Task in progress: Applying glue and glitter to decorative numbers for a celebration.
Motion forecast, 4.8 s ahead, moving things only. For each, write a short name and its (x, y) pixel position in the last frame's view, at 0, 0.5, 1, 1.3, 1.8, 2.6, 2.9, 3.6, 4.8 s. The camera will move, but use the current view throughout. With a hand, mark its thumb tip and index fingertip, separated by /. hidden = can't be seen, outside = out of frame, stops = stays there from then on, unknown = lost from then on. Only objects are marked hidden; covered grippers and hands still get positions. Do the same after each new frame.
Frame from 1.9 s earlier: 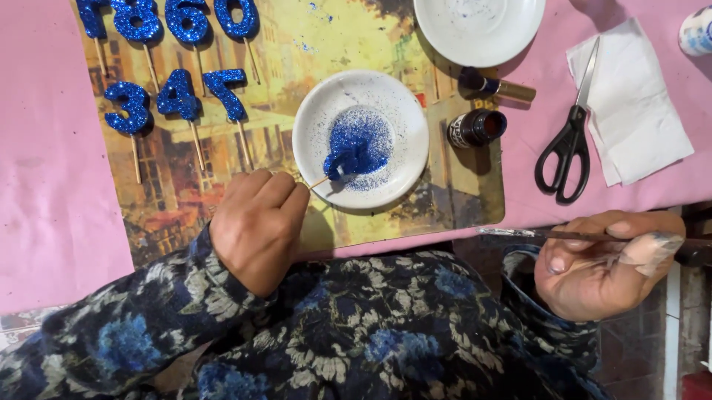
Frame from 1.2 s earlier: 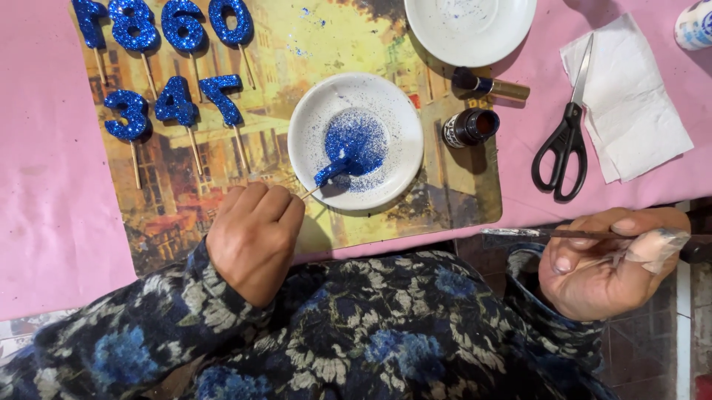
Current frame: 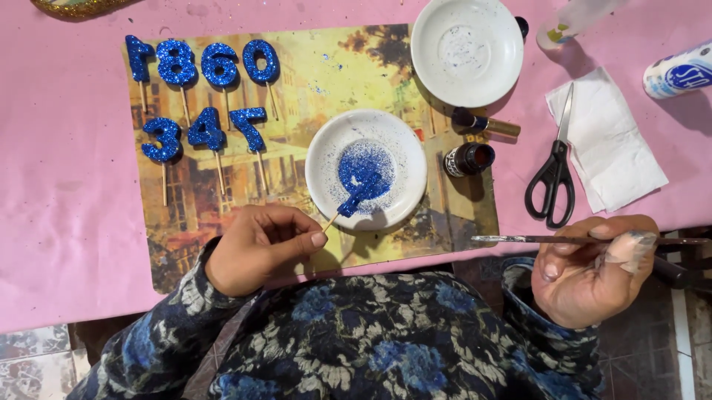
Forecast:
blue glitter number 5 on a stick: (358, 193) (363, 192) (379, 192) (380, 194) (375, 190) (358, 177) (360, 180) (364, 185) (371, 185)
thin brown paintbrush: (587, 240) (576, 234) (469, 240) (455, 240) (460, 243) (601, 110) (547, 76) (530, 59) (469, 245)
left hand: (322, 240)/(320, 244) (326, 236)/(323, 243) (345, 242)/(343, 245) (350, 245)/(348, 243) (343, 243)/(341, 241) (330, 232)/(331, 237) (331, 233)/(331, 238) (333, 237)/(332, 241) (345, 238)/(343, 240)
right hand: (632, 242)/(596, 235) (615, 241)/(587, 230) (483, 291)/(482, 239) (474, 282)/(458, 242) (488, 287)/(462, 246) (623, 144)/(616, 117) (564, 79)/(558, 76) (539, 54)/(533, 53) (487, 302)/(481, 243)

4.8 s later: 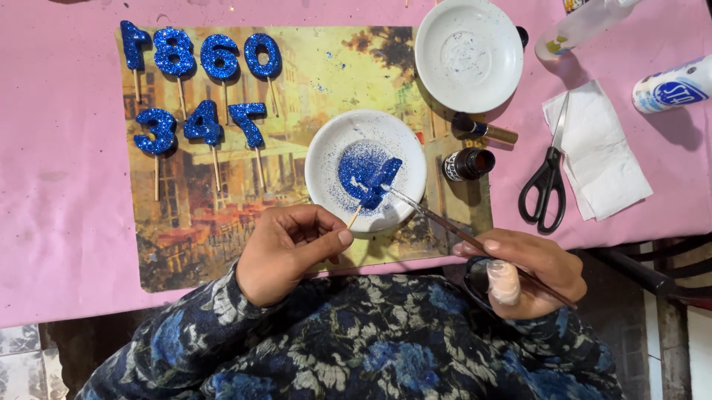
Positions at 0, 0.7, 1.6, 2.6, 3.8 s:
blue glitter number 5 on a stick: (379, 184) (376, 184) (385, 191) (374, 184) (362, 174)
thin brown paintbrush: (476, 244) (471, 244) (510, 232) (558, 94) (518, 90)
left hand: (353, 236)/(349, 239) (349, 238)/(346, 240) (351, 241)/(348, 241) (344, 232)/(343, 230) (338, 224)/(337, 226)
right hand: (489, 302)/(485, 243) (490, 294)/(488, 251) (521, 255)/(505, 254) (588, 99)/(575, 96) (561, 151)/(579, 134)

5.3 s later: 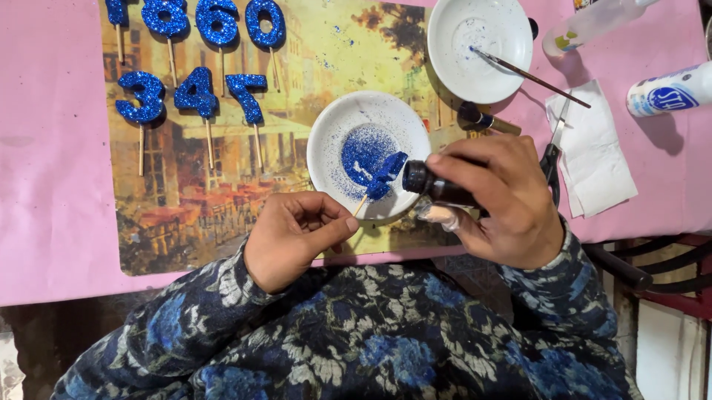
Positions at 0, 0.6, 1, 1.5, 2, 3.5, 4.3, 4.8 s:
blue glitter number 5 on a stick: (385, 177) (387, 178) (388, 177) (388, 177) (387, 176) (364, 145) (369, 151) (385, 150)
dark brown glitter bottle: (447, 184) (450, 186) (448, 184) (448, 183) (461, 175) (463, 183) (468, 178) (465, 177)
white saucer with blue glitter: (368, 154) (368, 154) (368, 154) (368, 154) (368, 154) (368, 154) (368, 154) (387, 166)
left hand: (357, 223)/(354, 230) (358, 223)/(355, 230) (359, 224)/(356, 231) (360, 223)/(357, 230) (358, 225)/(355, 232) (328, 191)/(323, 201) (334, 196)/(332, 199) (350, 194)/(349, 194)
right hand: (433, 204)/(445, 155) (444, 199)/(460, 155) (438, 217)/(453, 149) (439, 216)/(448, 152) (448, 210)/(474, 137) (458, 210)/(473, 164) (482, 194)/(470, 159) (473, 185)/(470, 158)

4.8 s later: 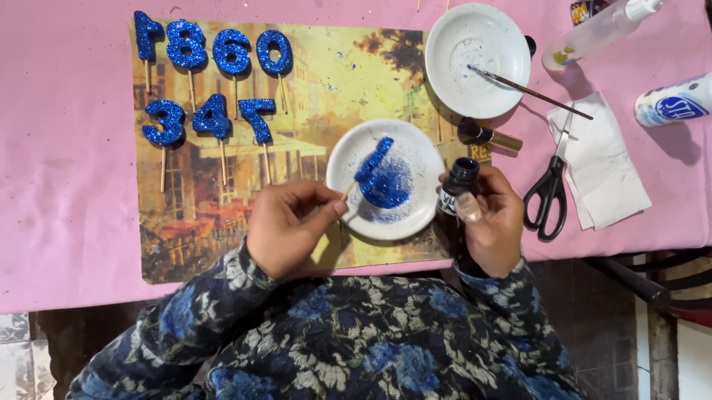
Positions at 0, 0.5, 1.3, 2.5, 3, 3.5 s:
blue glitter number 5 on a stick: (374, 161) (352, 92) (337, 57) (325, 55) (335, 58) (335, 58)
dark brown glitter bottle: (457, 188) (476, 200) (467, 210) (463, 212) (467, 211) (501, 172)
white saucer with blue glitter: (385, 180) (399, 191) stops
left hand: (346, 204)/(346, 204) (337, 148)/(335, 149) (325, 103)/(323, 109) (317, 101)/(311, 105) (323, 109)/(312, 107) (348, 198)/(344, 189)
right hand: (462, 194)/(461, 170) (478, 212)/(481, 179) (467, 224)/(470, 188) (461, 226)/(466, 190) (463, 225)/(469, 189) (480, 183)/(510, 151)

